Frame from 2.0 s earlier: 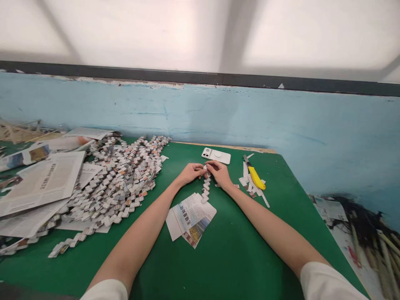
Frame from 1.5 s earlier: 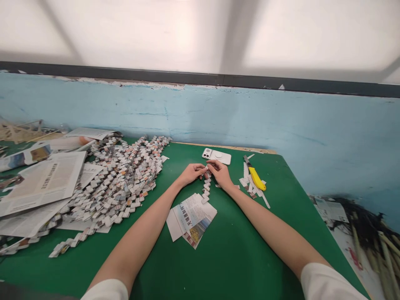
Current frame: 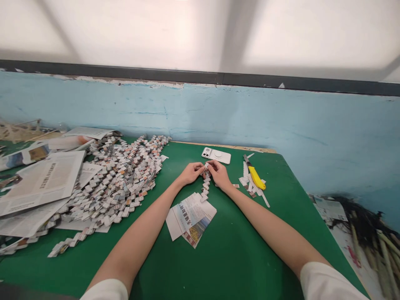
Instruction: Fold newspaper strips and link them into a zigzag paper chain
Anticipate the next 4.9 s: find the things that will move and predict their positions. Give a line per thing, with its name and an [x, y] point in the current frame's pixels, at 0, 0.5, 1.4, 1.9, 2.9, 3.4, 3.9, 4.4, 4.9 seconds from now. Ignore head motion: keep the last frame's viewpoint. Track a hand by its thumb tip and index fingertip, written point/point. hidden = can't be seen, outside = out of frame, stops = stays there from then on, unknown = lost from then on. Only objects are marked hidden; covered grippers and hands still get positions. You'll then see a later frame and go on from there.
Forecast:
left hand: [208, 167]/[206, 172] [208, 168]/[206, 173] [209, 168]/[208, 172] [207, 168]/[207, 169] [205, 165]/[205, 165] [203, 162]/[204, 163] [205, 164]/[204, 164] [204, 165]/[208, 164] [212, 174]/[209, 169]
right hand: [208, 165]/[206, 164] [207, 164]/[208, 169] [208, 165]/[208, 168] [205, 169]/[203, 167] [204, 168]/[206, 165] [205, 168]/[203, 165] [204, 168]/[205, 168] [205, 167]/[207, 175] [217, 159]/[212, 164]

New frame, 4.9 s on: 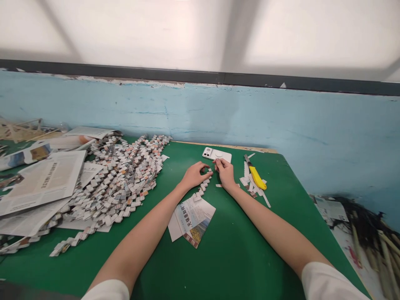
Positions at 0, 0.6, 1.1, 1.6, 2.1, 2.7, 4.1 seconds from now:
short zigzag paper chain: [203, 186] [200, 178] [195, 176] [202, 176] [202, 176] [204, 178] [206, 181]
small folded newspaper strip: [214, 163] [212, 162] [212, 162] [211, 163] stops
left hand: [213, 173]/[210, 169] [204, 166]/[201, 163] [198, 157]/[202, 156] [201, 160]/[201, 158] [204, 162]/[202, 160] [204, 164]/[203, 163] [207, 165]/[204, 164]
right hand: [218, 159]/[213, 164] [213, 161]/[210, 163] [211, 163]/[213, 162] [209, 164]/[213, 164] [207, 166]/[209, 167] [207, 167]/[204, 166] [210, 165]/[208, 169]

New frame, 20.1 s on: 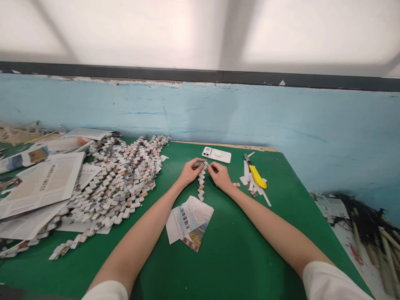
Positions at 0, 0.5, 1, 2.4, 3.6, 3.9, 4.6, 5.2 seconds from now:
short zigzag paper chain: [201, 181] [201, 181] [200, 181] [194, 184] [193, 181] [193, 180] [193, 180] [192, 183]
left hand: [206, 166]/[206, 162] [205, 165]/[200, 166] [206, 167]/[201, 168] [210, 170]/[207, 171] [206, 163]/[206, 167] [204, 161]/[204, 168] [205, 162]/[204, 168] [206, 167]/[204, 172]
right hand: [207, 166]/[210, 172] [208, 165]/[207, 171] [207, 165]/[207, 161] [208, 164]/[207, 166] [207, 165]/[210, 161] [207, 166]/[208, 163] [207, 166]/[209, 164] [207, 164]/[213, 172]

